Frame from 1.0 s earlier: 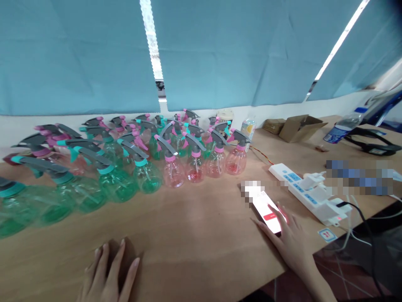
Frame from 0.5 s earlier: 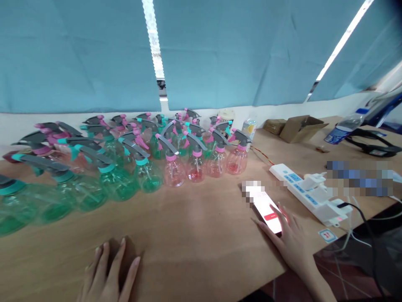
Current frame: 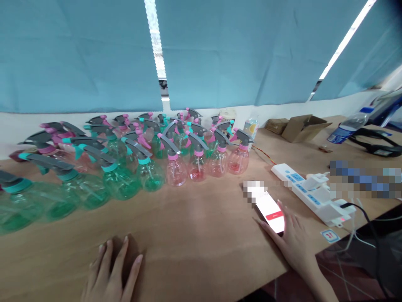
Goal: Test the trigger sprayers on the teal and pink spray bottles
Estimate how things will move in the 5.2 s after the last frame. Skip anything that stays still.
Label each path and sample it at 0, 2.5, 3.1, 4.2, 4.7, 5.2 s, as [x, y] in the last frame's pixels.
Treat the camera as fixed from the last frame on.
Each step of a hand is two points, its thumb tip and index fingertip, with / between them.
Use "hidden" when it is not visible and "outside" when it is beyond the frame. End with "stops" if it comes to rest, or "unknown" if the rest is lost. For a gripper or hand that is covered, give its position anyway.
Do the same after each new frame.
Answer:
teal spray bottle with grey trigger head: hidden outside [129, 250] [156, 233] [146, 243] [141, 247]
left hand: [124, 275]/[138, 256] outside [132, 272]/[131, 231] [162, 211]/[159, 192] [152, 218]/[159, 210] [149, 221]/[154, 220]
right hand: [264, 223]/[278, 202] outside/[104, 290] [124, 296]/[128, 233] [153, 269]/[160, 218] [169, 278]/[164, 224] [172, 280]/[167, 232]

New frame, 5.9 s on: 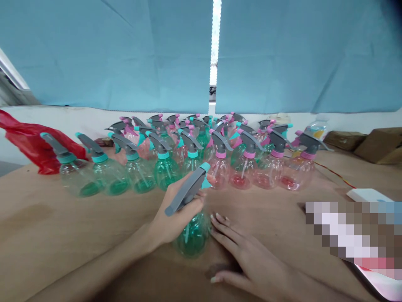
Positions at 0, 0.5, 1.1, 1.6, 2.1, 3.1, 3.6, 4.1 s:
right hand: [215, 287]/[209, 227] [215, 281]/[214, 224] [219, 262]/[212, 224] [221, 257]/[213, 222] [221, 255]/[213, 222] [220, 253]/[213, 222] unknown

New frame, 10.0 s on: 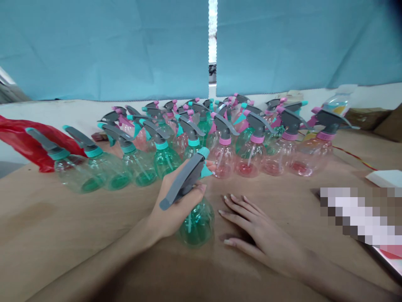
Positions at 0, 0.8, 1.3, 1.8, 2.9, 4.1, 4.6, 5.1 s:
teal spray bottle with grey trigger head: [194, 210] [194, 210] [168, 218] [43, 218] [68, 179] [65, 177] [40, 184] [39, 176]
teal spray bottle with grey trigger head: [72, 168] [72, 168] [72, 168] [72, 168] [75, 178] [57, 247] [73, 248] [113, 272]
left hand: [205, 185]/[203, 183] [204, 185]/[202, 183] [154, 199]/[158, 198] outside/[1, 194] [36, 158]/[33, 153] [43, 185]/[39, 180] [11, 208]/[2, 193] [125, 238]/[132, 197]

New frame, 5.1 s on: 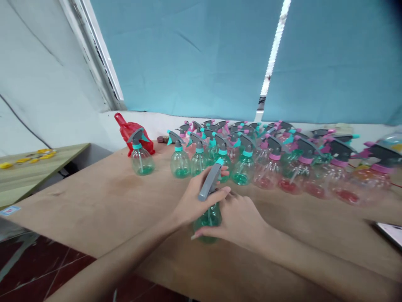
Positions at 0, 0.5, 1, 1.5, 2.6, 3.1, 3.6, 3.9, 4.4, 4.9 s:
teal spray bottle with grey trigger head: [208, 213] [238, 203] [249, 196] [247, 197] [249, 196] [248, 197] [242, 191] stops
left hand: [229, 189]/[228, 170] [250, 183]/[257, 172] [257, 181]/[263, 180] [255, 179]/[260, 166] [257, 179]/[264, 166] [254, 179]/[263, 170] [248, 170]/[251, 163] [253, 173]/[256, 162] stops
right hand: [192, 236]/[207, 195] [271, 223]/[265, 198] [273, 223]/[267, 198] [275, 221]/[267, 198] unknown

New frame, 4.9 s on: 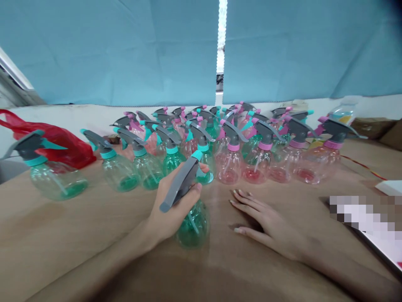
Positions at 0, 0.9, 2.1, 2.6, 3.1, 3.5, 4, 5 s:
left hand: [200, 186]/[207, 168] [194, 183]/[202, 169] [197, 181]/[204, 165] [196, 183]/[204, 167] [192, 186]/[199, 180] [196, 179]/[203, 171] [196, 180]/[205, 172] [196, 179]/[202, 169]

